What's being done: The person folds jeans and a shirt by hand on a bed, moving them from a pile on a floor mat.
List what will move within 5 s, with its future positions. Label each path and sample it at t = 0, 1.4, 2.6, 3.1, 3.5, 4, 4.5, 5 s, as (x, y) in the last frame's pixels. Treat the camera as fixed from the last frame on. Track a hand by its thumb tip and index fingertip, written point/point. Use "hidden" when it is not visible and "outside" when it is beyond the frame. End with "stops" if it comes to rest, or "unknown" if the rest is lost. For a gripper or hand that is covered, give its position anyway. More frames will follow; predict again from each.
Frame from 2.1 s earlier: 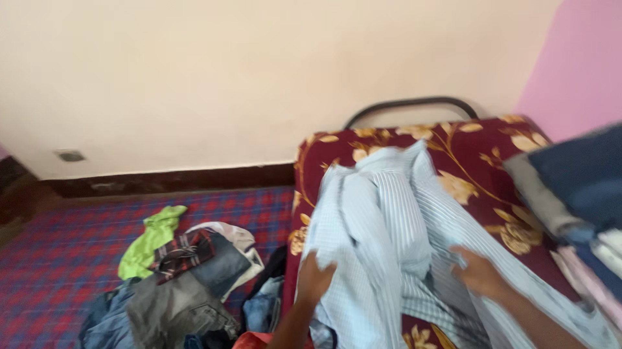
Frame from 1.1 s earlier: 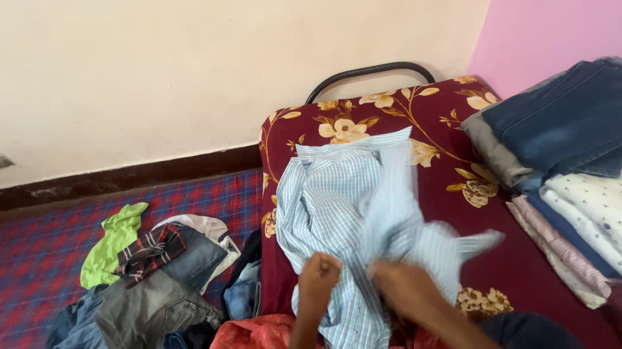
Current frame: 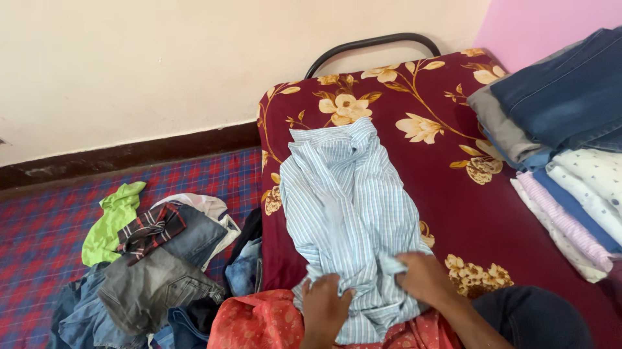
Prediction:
left hand: (351, 287)/(337, 271) (343, 282)/(341, 277) (343, 267)/(336, 263) (353, 290)/(349, 283) (356, 312)/(352, 304) (348, 284)/(348, 280) (347, 275)/(347, 273) (348, 273)/(348, 270)
right hand: (402, 273)/(398, 260) (385, 257)/(389, 254) (412, 242)/(412, 234) (430, 251)/(429, 253) (427, 249)/(424, 253) (355, 284)/(366, 294) (359, 276)/(359, 282) (357, 278)/(358, 282)

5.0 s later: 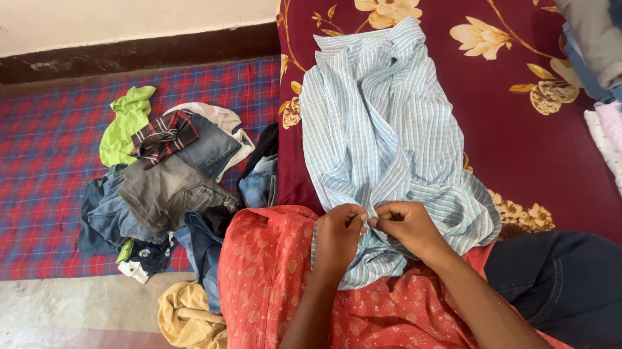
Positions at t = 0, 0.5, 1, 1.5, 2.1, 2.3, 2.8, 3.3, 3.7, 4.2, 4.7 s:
left hand: (364, 215)/(364, 212) (364, 219)/(366, 216) (364, 221)/(356, 209) (371, 244)/(366, 232) (382, 259)/(378, 255) (369, 223)/(361, 226) (365, 217)/(366, 218) (367, 215)/(367, 214) (365, 212)/(367, 216) (369, 210)/(368, 214) (365, 212)/(362, 206)
right hand: (373, 221)/(374, 225) (377, 223)/(372, 224) (370, 224)/(369, 226) (381, 226)/(382, 234) (369, 227)/(383, 219) (373, 224)/(380, 215) (379, 218)/(381, 217) (381, 217)/(381, 210) (378, 220)/(376, 215) (377, 221)/(376, 217) (379, 219)/(375, 221)

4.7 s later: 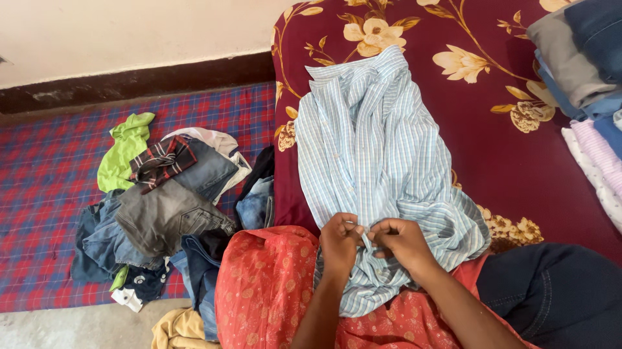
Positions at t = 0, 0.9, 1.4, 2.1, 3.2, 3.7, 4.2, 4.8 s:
light blue striped shirt: (377, 174) (379, 174) (380, 176) (381, 180) (381, 184) stops
left hand: (361, 227)/(358, 221) (364, 231)/(355, 224) (380, 255)/(374, 239) (369, 225)/(366, 223) (370, 223)/(373, 226) (369, 223)/(374, 225) (375, 223)/(373, 223) (381, 256)/(376, 259)
right hand: (374, 234)/(370, 236) (376, 229)/(375, 242) (381, 220)/(382, 215) (384, 224)/(386, 220) (378, 227)/(377, 226) (378, 232)/(376, 228) (387, 225)/(383, 227) (378, 225)/(380, 227)

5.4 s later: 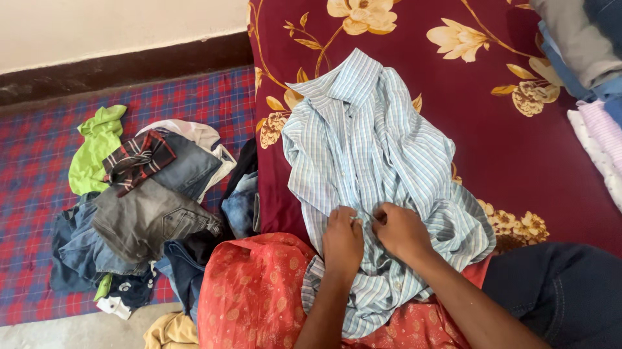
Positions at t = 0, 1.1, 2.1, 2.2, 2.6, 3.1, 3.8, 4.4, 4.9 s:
light blue striped shirt: (376, 184) (383, 186) (382, 185) (381, 185) (382, 186) (382, 193) (382, 197) stops
left hand: (358, 219)/(353, 214) (365, 212)/(365, 213) (363, 213)/(360, 216) (363, 213)/(361, 216) (361, 217)/(354, 215) (375, 243)/(365, 232) (365, 211)/(360, 199) (369, 220)/(363, 219) (366, 213)/(364, 214)
right hand: (373, 222)/(377, 216) (377, 218)/(373, 217) (370, 217)/(371, 224) (369, 217)/(371, 224) (371, 219)/(370, 220) (381, 228)/(379, 230) (382, 209)/(383, 204) (376, 219)/(380, 216) (378, 216)/(387, 224)

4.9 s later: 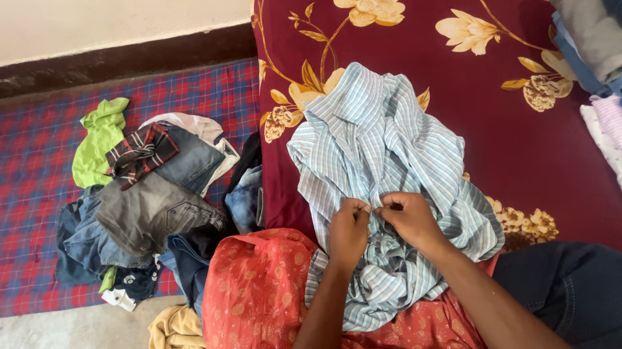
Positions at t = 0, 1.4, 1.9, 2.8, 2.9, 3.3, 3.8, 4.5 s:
light blue striped shirt: (386, 194) (386, 193) (386, 194) (390, 202) (390, 203) stops
left hand: (368, 208)/(365, 209) (366, 207)/(370, 210) (368, 207)/(364, 216) (382, 247)/(374, 248) (384, 246)/(376, 245) (367, 207)/(362, 191) (374, 216)/(374, 206) (361, 198)/(360, 202)
right hand: (379, 211)/(389, 219) (372, 214)/(375, 208) (378, 211)/(381, 210) (375, 211)/(380, 211) (374, 207)/(381, 198) (387, 201)/(388, 196) (385, 209)/(387, 206) (374, 204)/(370, 205)

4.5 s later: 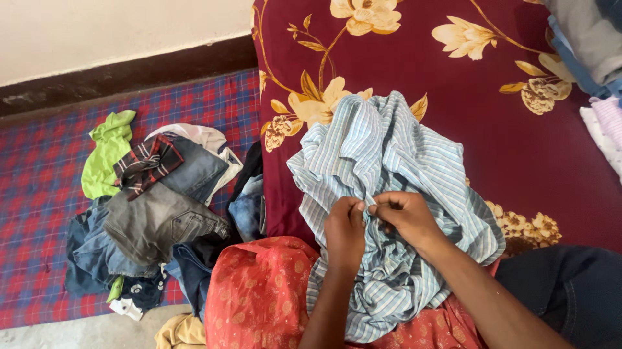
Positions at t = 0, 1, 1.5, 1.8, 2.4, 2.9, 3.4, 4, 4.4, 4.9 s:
left hand: (360, 203)/(360, 207) (361, 204)/(362, 208) (365, 207)/(365, 214) (358, 208)/(360, 214) (366, 220)/(353, 215) (361, 213)/(361, 220) (374, 237)/(378, 247) (342, 199)/(349, 201) (370, 203)/(371, 201) (348, 195)/(341, 195)
right hand: (373, 208)/(369, 209) (378, 205)/(373, 206) (371, 214)/(372, 213) (366, 214)/(369, 217) (367, 213)/(367, 222) (375, 212)/(373, 216) (372, 223)/(386, 196) (384, 202)/(386, 201) (384, 194)/(386, 195) (375, 200)/(378, 196)

